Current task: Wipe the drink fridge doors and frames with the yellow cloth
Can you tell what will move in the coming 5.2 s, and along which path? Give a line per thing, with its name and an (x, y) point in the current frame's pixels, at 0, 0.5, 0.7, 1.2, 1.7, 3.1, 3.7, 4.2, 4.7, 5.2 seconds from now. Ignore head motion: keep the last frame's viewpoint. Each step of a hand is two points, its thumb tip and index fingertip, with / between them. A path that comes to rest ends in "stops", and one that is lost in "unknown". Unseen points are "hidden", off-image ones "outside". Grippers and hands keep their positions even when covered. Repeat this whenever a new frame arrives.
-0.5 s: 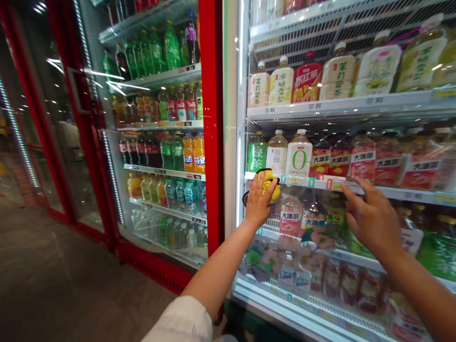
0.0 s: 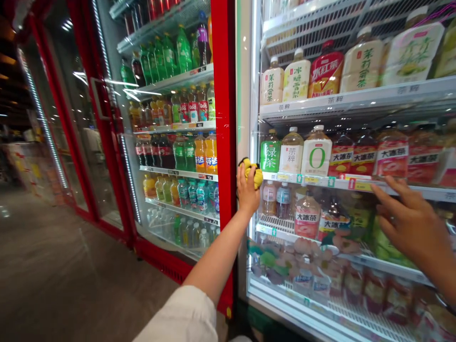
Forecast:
yellow cloth with black trim: (250, 175) (252, 190) (270, 212) (305, 208) (333, 209) outside outside outside outside outside
left hand: (255, 187)/(255, 169) (258, 203)/(259, 185) (265, 219)/(279, 207) (301, 217)/(322, 212) (328, 221)/(358, 217) outside outside outside outside outside
right hand: (377, 204)/(370, 181) (394, 215)/(384, 192) (397, 222)/(386, 200) (416, 227)/(399, 199) outside/(445, 219) outside outside outside outside outside

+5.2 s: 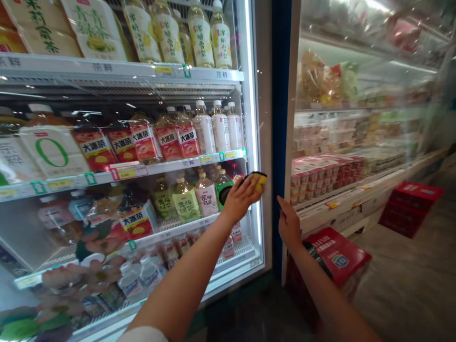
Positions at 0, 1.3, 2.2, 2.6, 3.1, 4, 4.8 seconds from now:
yellow cloth with black trim: (251, 184) (84, 236) outside outside outside outside (137, 282)
left hand: (252, 200)/(263, 192) (99, 253)/(96, 227) outside outside outside (42, 330)/outside (142, 291)/(149, 276)
right hand: (281, 211)/(275, 196) (177, 234)/(147, 221) (137, 257)/(108, 250) (126, 263)/(109, 252) (113, 284)/(75, 280) (167, 273)/(161, 259) (201, 255)/(195, 245)

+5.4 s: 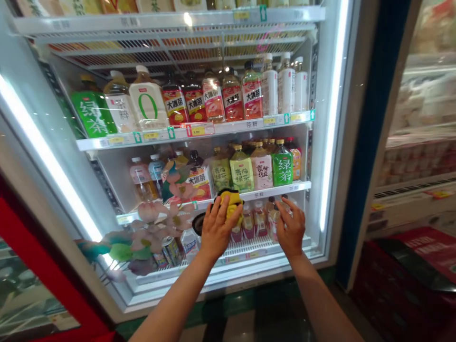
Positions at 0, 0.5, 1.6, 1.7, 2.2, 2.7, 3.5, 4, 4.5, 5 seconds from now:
yellow cloth with black trim: (226, 208) (271, 202) (329, 188) (330, 208) (325, 231) (323, 221) (275, 227) (225, 235) (184, 255) (156, 262)
left hand: (228, 218)/(243, 206) (273, 213)/(290, 204) (329, 203)/(342, 198) (330, 216)/(341, 214) (329, 240)/(335, 240) (322, 237)/(334, 235) (273, 245)/(287, 238) (227, 249)/(241, 239) (188, 262)/(195, 244) (160, 279)/(156, 254)
right hand: (284, 215)/(275, 201) (314, 218)/(303, 201) (359, 216)/(352, 204) (367, 217)/(363, 206) (379, 223)/(375, 211) (363, 224)/(358, 212) (315, 221)/(304, 208) (278, 232)/(265, 220) (244, 242)/(228, 233) (224, 251)/(206, 245)

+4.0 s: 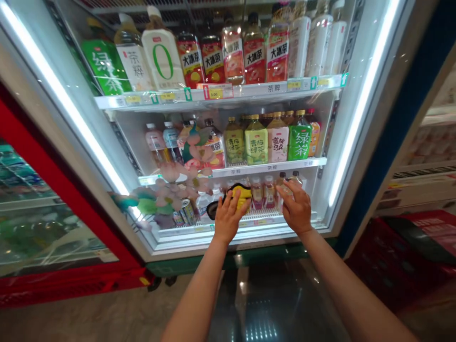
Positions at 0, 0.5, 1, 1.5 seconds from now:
yellow cloth with black trim: (236, 199) (198, 212) (173, 218) (139, 229)
left hand: (236, 211)/(250, 203) (202, 220)/(209, 204) (177, 232)/(173, 211) (157, 236)/(132, 229)
right hand: (287, 199)/(276, 186) (255, 205)/(241, 194) (236, 211)/(221, 203) (231, 214)/(214, 208)

